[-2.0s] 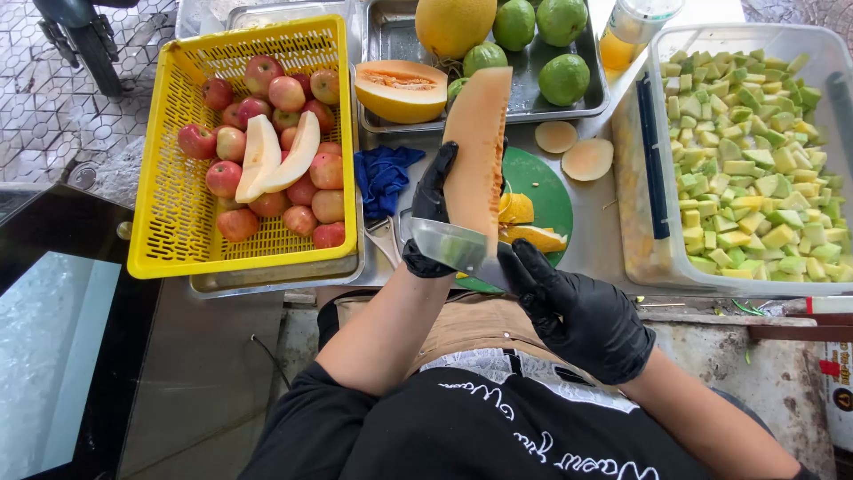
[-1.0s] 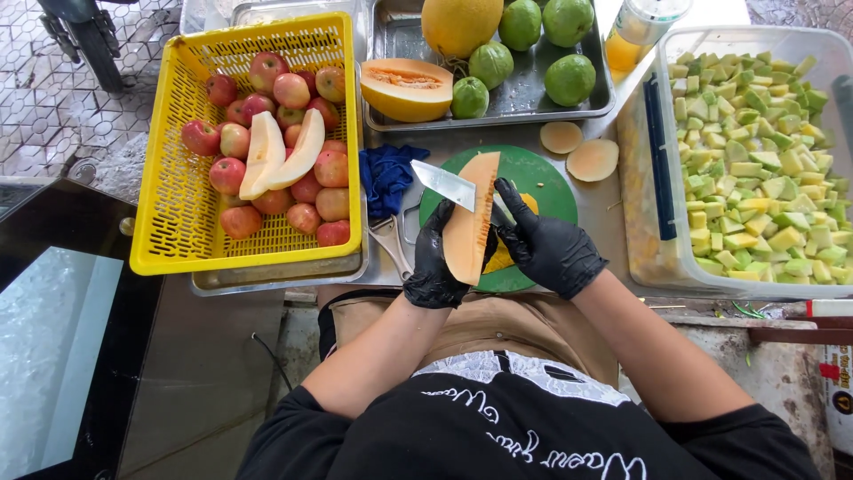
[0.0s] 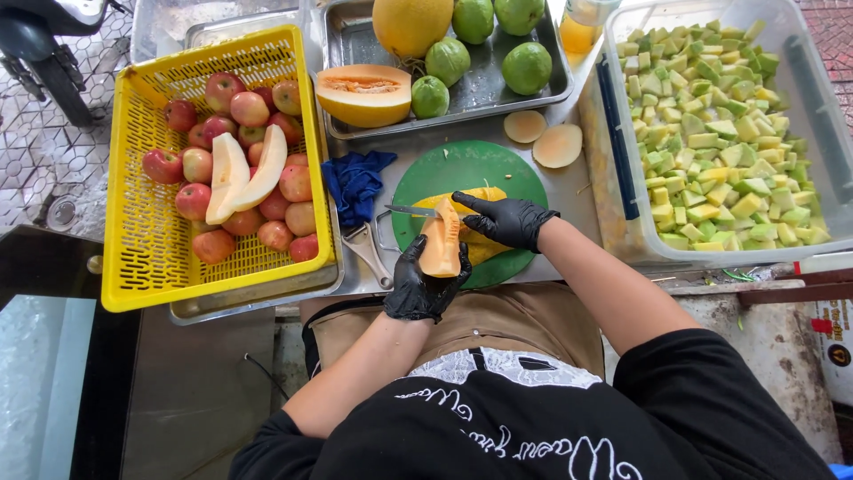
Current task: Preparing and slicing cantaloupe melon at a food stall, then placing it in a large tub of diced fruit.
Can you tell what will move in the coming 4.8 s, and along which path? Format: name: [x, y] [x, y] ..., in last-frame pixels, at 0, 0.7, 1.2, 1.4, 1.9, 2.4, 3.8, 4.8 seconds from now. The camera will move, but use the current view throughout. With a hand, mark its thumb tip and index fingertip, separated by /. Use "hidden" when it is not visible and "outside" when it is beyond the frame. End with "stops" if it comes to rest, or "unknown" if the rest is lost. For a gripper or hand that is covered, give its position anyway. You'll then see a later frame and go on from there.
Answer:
cantaloupe wedge: [441, 240] [399, 239] [418, 233] [438, 215] [432, 188] [451, 190] [427, 193] [439, 211]
black-handled kitchen knife: [443, 216] [470, 226] [509, 165] [529, 141] [465, 245] [445, 257] [416, 235] [413, 223]
left hand: [420, 236]/[446, 226] [390, 237]/[414, 227] [328, 204]/[372, 187] [326, 188]/[389, 168] [368, 159]/[426, 147] [368, 170]/[402, 166] [418, 142]/[435, 147] [413, 156]/[417, 109]
right hand: [466, 223]/[456, 196] [481, 219]/[478, 239] [506, 195]/[485, 202] [514, 176]/[511, 166] [501, 270]/[501, 215] [476, 276]/[474, 220] [468, 275]/[451, 218] [482, 253]/[456, 200]

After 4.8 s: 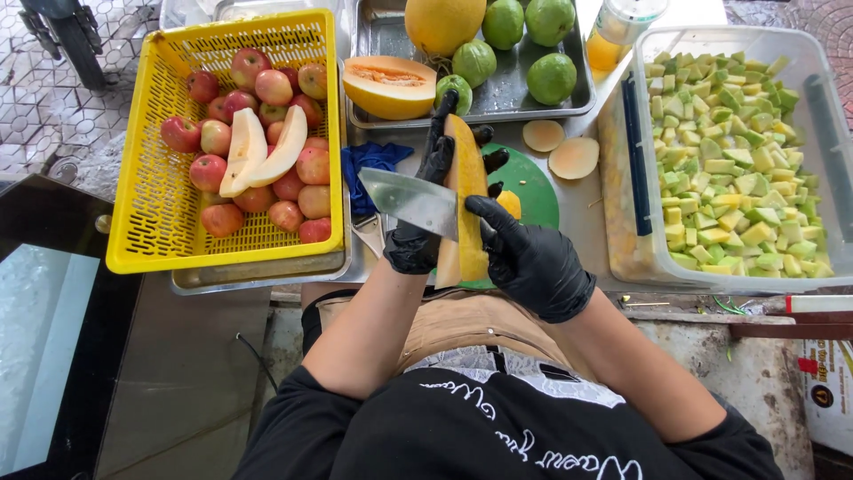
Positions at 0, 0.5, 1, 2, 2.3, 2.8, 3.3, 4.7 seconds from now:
cantaloupe wedge: [460, 200] [468, 221] [477, 227] [405, 209] [427, 187] [441, 195] [447, 197] [441, 206]
black-handled kitchen knife: [433, 209] [453, 185] [469, 158] [509, 133] [455, 237] [435, 272] [434, 276] [421, 227]
left hand: [442, 141]/[449, 97] [468, 155]/[482, 108] [480, 175]/[499, 138] [386, 166]/[413, 160] [404, 148]/[431, 151] [428, 137]/[456, 148] [434, 136]/[466, 142] [433, 152]/[451, 123]
right hand: [498, 246]/[479, 190] [507, 229]/[510, 173] [513, 224]/[515, 161] [526, 164]/[514, 128] [504, 253]/[499, 209] [479, 292]/[469, 238] [479, 296]/[469, 234] [480, 262]/[475, 199]

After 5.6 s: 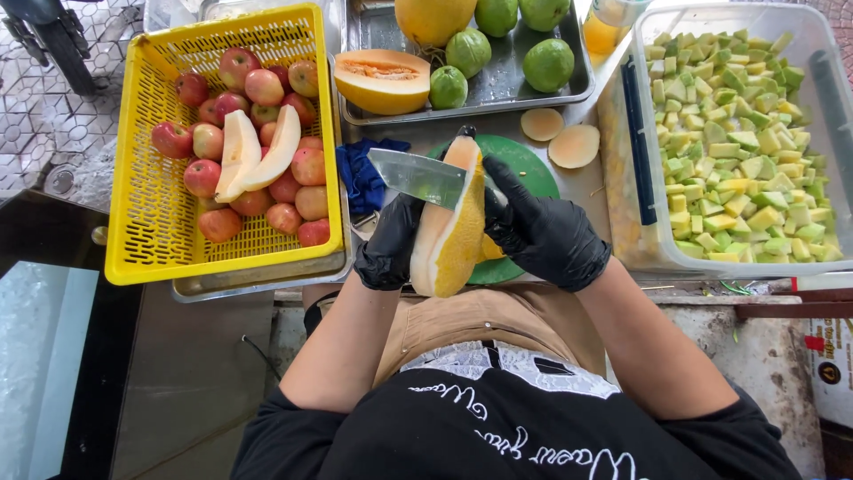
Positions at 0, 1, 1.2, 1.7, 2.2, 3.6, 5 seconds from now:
cantaloupe wedge: [448, 217] [400, 200] [329, 154] [266, 121] [255, 146] stops
black-handled kitchen knife: [440, 183] [525, 149] [567, 131] [563, 207] [585, 244] [584, 219] [584, 219]
round green cutting board: [493, 207] [493, 207] [493, 207] [493, 207] [493, 207] [493, 207] [509, 195]
small round melon end cap: [541, 124] [541, 124] [541, 124] [541, 124] [541, 124] [485, 150] [450, 178]
larger oval melon end cap: [574, 145] [574, 145] [574, 145] [574, 145] [574, 145] [478, 166] [470, 185]
left hand: [433, 177]/[453, 162] [372, 158]/[380, 146] [319, 115]/[326, 104] [296, 96]/[247, 62] [574, 162]/[554, 96] [475, 157]/[473, 160] [447, 150]/[433, 159]
right hand: [490, 227]/[493, 169] [541, 186]/[535, 150] [572, 184]/[581, 140] [564, 233]/[590, 196] [589, 287]/[596, 268] [575, 285]/[579, 261] [532, 274]/[526, 282]

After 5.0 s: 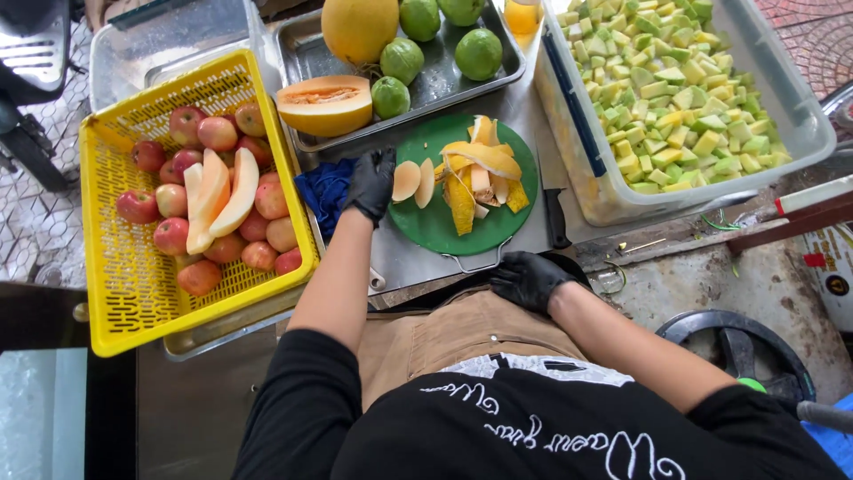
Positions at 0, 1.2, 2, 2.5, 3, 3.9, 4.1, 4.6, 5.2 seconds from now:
round green cutting board: [462, 183] [463, 156] outside [778, 98] [679, 88] [690, 73] [749, 18] outside [658, 1]
small round melon end cap: [405, 180] [376, 178] outside [703, 91] hidden hidden hidden hidden hidden
larger oval melon end cap: [425, 183] [428, 161] outside [728, 81] hidden hidden hidden hidden hidden
pile of yellow melon peels: [481, 173] [497, 128] outside [795, 85] [670, 81] hidden hidden hidden hidden
left hand: [394, 154]/[386, 167] [350, 166]/[383, 156] [486, 252]/[451, 180] [485, 264]/[448, 189] [508, 258]/[464, 185] [507, 262]/[468, 188] [494, 260]/[451, 190] [565, 76]/[562, 43] [530, 126]/[559, 119]
right hand: [505, 254]/[501, 263] [560, 217]/[537, 180] outside [786, 155]/[789, 138] [692, 90]/[687, 93] [731, 50]/[741, 50] [822, 10]/[838, 9] outside outside/[821, 57]

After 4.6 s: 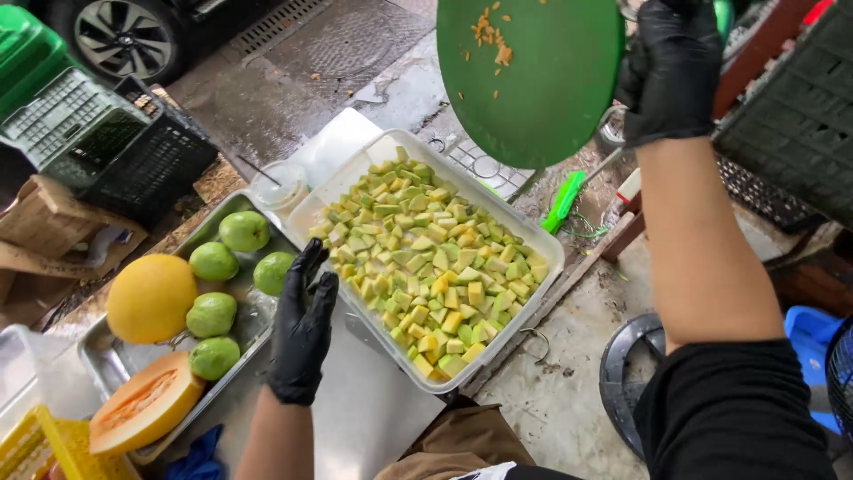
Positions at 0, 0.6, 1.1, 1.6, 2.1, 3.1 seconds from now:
black-handled kitchen knife: hidden hidden hidden hidden [376, 340] [296, 392]
round green cutting board: [529, 60] [339, 234] [332, 375] [345, 376] [277, 422] [240, 431]
left hand: [329, 283]/[316, 249] [323, 342]/[352, 312] [328, 428]/[324, 410] [337, 433]/[335, 410] outside outside
right hand: [654, 8]/[662, 11] [446, 209]/[471, 253] [411, 311]/[390, 303] unknown

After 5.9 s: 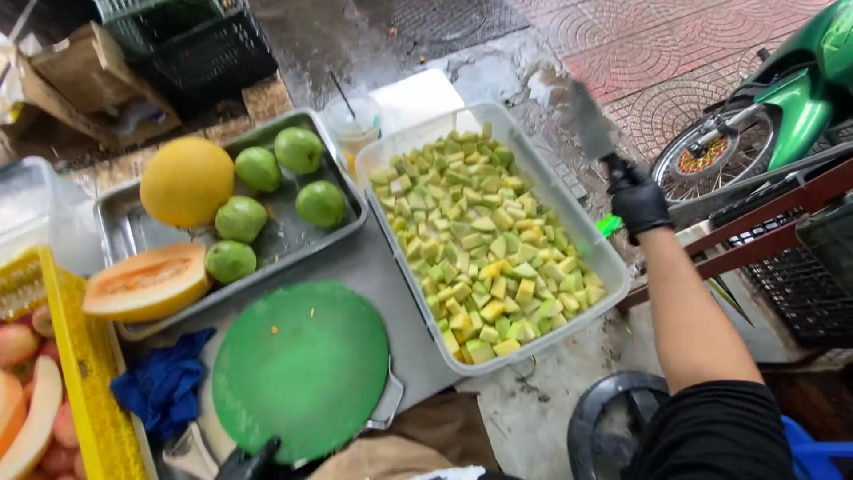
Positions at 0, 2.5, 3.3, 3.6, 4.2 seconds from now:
black-handled kitchen knife: [597, 137] [417, 308] [398, 338] [395, 335] [307, 374]
cut cantaloupe half: [147, 281] [253, 247] [277, 400] [288, 397] [282, 386]
left hand: [278, 450]/[285, 446] [221, 249]/[239, 250] [282, 397]/[242, 353] [298, 405]/[256, 348] [304, 398]/[248, 342]
right hand: [613, 168]/[610, 161] [445, 363]/[441, 342] [421, 405]/[423, 392] [411, 402]/[420, 379] [373, 428]/[342, 376]

